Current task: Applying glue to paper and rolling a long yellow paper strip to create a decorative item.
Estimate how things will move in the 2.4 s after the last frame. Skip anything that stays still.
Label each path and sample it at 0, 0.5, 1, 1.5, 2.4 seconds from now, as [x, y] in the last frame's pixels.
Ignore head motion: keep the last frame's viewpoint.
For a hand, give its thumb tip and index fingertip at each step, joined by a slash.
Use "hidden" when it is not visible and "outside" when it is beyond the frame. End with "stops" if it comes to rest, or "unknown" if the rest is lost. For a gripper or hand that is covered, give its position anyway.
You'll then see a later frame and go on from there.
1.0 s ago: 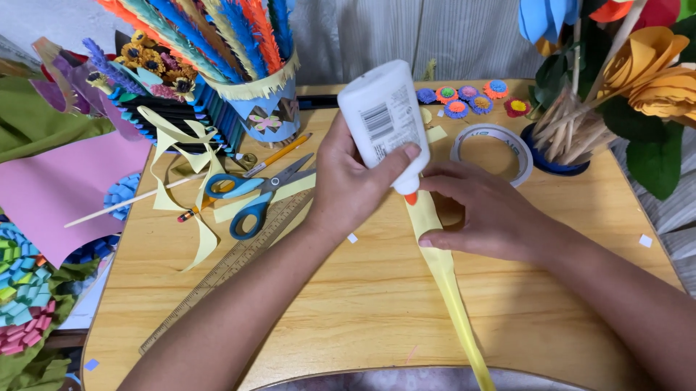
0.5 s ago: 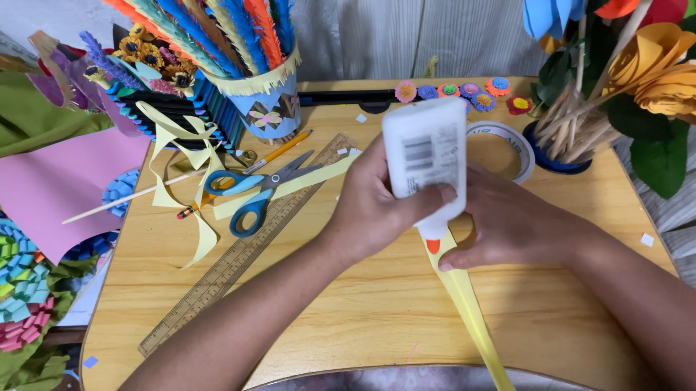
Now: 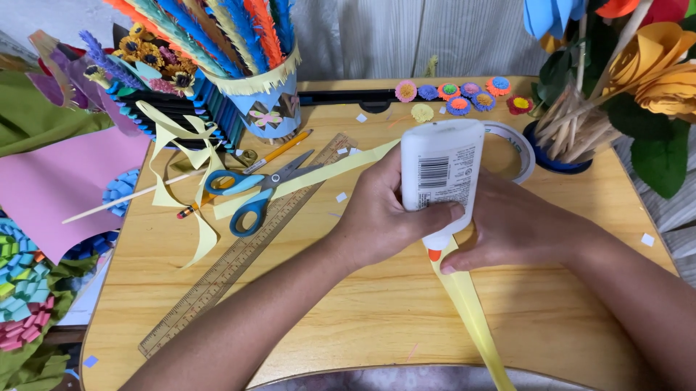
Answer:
white glue bottle with orange tip: [440, 179] [419, 157] [396, 132] [356, 107] [384, 115]
long folded yellow paper strip: [458, 282] [456, 282] [457, 282] [456, 281] [442, 262]
left hand: [449, 209]/[447, 159] [432, 185]/[423, 137] [419, 160]/[396, 108] [388, 126]/[358, 99] [416, 143]/[387, 111]
right hand: [441, 272]/[415, 179] [438, 275]/[413, 194] [447, 269]/[410, 197] [444, 268]/[419, 204] [433, 244]/[418, 188]

